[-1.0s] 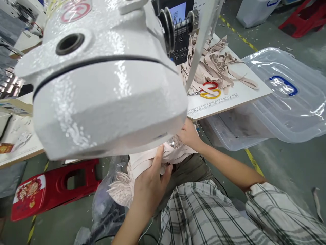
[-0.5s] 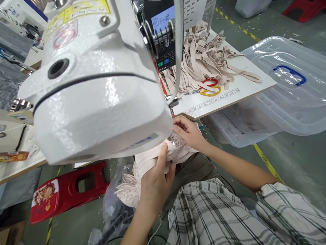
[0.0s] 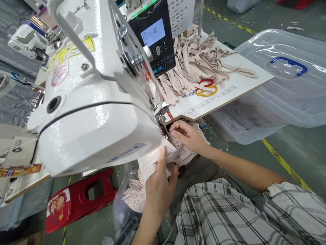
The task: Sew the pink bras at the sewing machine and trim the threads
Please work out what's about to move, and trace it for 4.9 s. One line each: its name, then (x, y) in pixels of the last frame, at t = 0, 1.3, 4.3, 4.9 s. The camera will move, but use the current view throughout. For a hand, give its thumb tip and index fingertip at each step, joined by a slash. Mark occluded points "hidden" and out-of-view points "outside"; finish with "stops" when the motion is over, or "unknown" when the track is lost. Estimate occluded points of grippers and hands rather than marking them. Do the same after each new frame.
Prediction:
pale pink lace bra: (171, 151) (179, 157) (135, 197) (148, 180)
pale pink lace bra: hidden hidden (168, 156) (212, 193)
left hand: (174, 166)/(162, 147) (179, 180)/(182, 167) (131, 208)/(134, 216) (181, 161)/(186, 161)
right hand: (171, 132)/(170, 132) (182, 177)/(185, 182) (165, 161)/(163, 153) (208, 203)/(217, 205)

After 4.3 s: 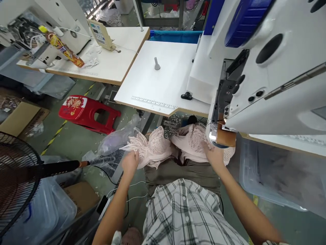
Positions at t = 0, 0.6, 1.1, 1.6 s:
pale pink lace bra: (152, 148) (202, 148) stops
pale pink lace bra: (199, 143) (260, 208) (239, 183) (236, 183)
pale pink bra strap: hidden hidden (259, 95) (294, 90)
left hand: (138, 151)/(137, 159) (236, 159)/(227, 162) (236, 172)/(217, 175) (226, 163)/(218, 156)
right hand: (194, 144)/(194, 137) (276, 217)/(266, 221) (264, 86)/(266, 83) (290, 81)/(290, 98)

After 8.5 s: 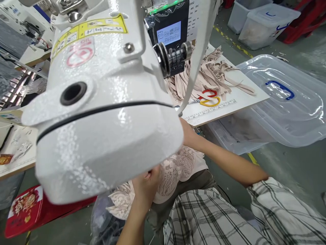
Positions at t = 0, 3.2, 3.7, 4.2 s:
pale pink lace bra: (172, 171) (197, 171) (206, 189) (214, 205)
right hand: (162, 130)/(161, 129) (194, 199)/(195, 190) unknown

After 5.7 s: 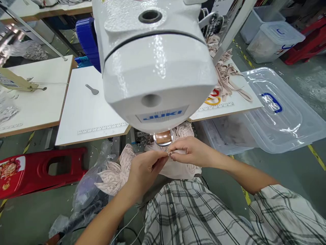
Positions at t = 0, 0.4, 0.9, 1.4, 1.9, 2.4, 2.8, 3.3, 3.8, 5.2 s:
pale pink lace bra: (179, 166) (180, 166) (178, 158) (177, 158) (177, 154) (183, 151) (194, 153) (184, 150) (177, 145) (171, 172)
pale pink bra strap: (169, 154) (168, 153) (163, 137) hidden hidden hidden hidden hidden hidden (153, 153)
left hand: (165, 156)/(168, 157) (167, 153)/(168, 155) (159, 145)/(161, 141) (156, 146)/(161, 138) (158, 145)/(163, 139) (158, 143)/(163, 134) (157, 148)/(163, 135) (157, 145)/(162, 136) (153, 142)/(151, 142) (151, 156)/(156, 159)
right hand: (171, 154)/(168, 158) (170, 155)/(166, 157) (169, 136)/(169, 143) (169, 138)/(164, 134) (173, 140)/(170, 129) (169, 128)/(160, 122) (168, 128)/(159, 122) (169, 128)/(161, 119) (172, 129)/(169, 122) (155, 155)/(152, 149)

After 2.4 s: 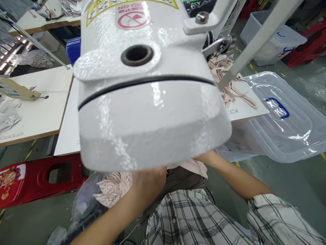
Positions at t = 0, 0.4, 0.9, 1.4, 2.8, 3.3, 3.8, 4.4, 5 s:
pale pink lace bra: (186, 167) (198, 169) (187, 166) (178, 160) (173, 189) (182, 181) (187, 180) (181, 183) (177, 176)
red and yellow scissors: (218, 104) (218, 104) (218, 104) (218, 104) (218, 104) (218, 104) (210, 115) (181, 177) (180, 179)
pale pink bra strap: hidden hidden hidden hidden (153, 167) (160, 174) (166, 175) (161, 183) (159, 178)
left hand: (159, 158)/(164, 147) (158, 162)/(163, 148) (157, 160)/(162, 149) (153, 158)/(151, 156) (151, 172)/(157, 174) (159, 166)/(156, 178) (161, 164)/(163, 164) (161, 168)/(165, 173) (159, 165)/(161, 171)
right hand: (170, 141)/(160, 135) (169, 141)/(159, 134) (169, 141)/(161, 132) (174, 142)/(170, 134) (155, 169)/(152, 162) (177, 146)/(171, 145) (215, 116)/(212, 113) (182, 184)/(178, 171) (182, 186)/(177, 173)

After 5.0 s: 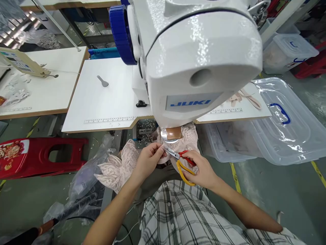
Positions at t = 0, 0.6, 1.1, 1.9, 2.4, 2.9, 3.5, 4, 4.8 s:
pale pink lace bra: (181, 158) (180, 158) (181, 152) (191, 149) (189, 142) (193, 145) (188, 141) (185, 143) (185, 150)
red and yellow scissors: (182, 162) (193, 156) (221, 96) (221, 96) (221, 96) (221, 96) (221, 96) hidden hidden
pale pink bra strap: (164, 158) (161, 152) hidden hidden hidden hidden hidden hidden hidden
left hand: (165, 146)/(165, 153) (160, 146)/(162, 147) (168, 148)/(167, 149) (174, 143)/(175, 138) (171, 135)/(169, 130) (170, 136)/(170, 130) (167, 135)/(165, 136) (168, 135)/(170, 137) (168, 140)/(171, 138)
right hand: (183, 169)/(180, 157) (194, 158)/(189, 151) (204, 119)/(202, 113) (183, 126)/(185, 127) (174, 116)/(172, 113) (174, 116)/(173, 114) (175, 115)/(172, 116) (177, 120)/(173, 117) (183, 123)/(177, 126)

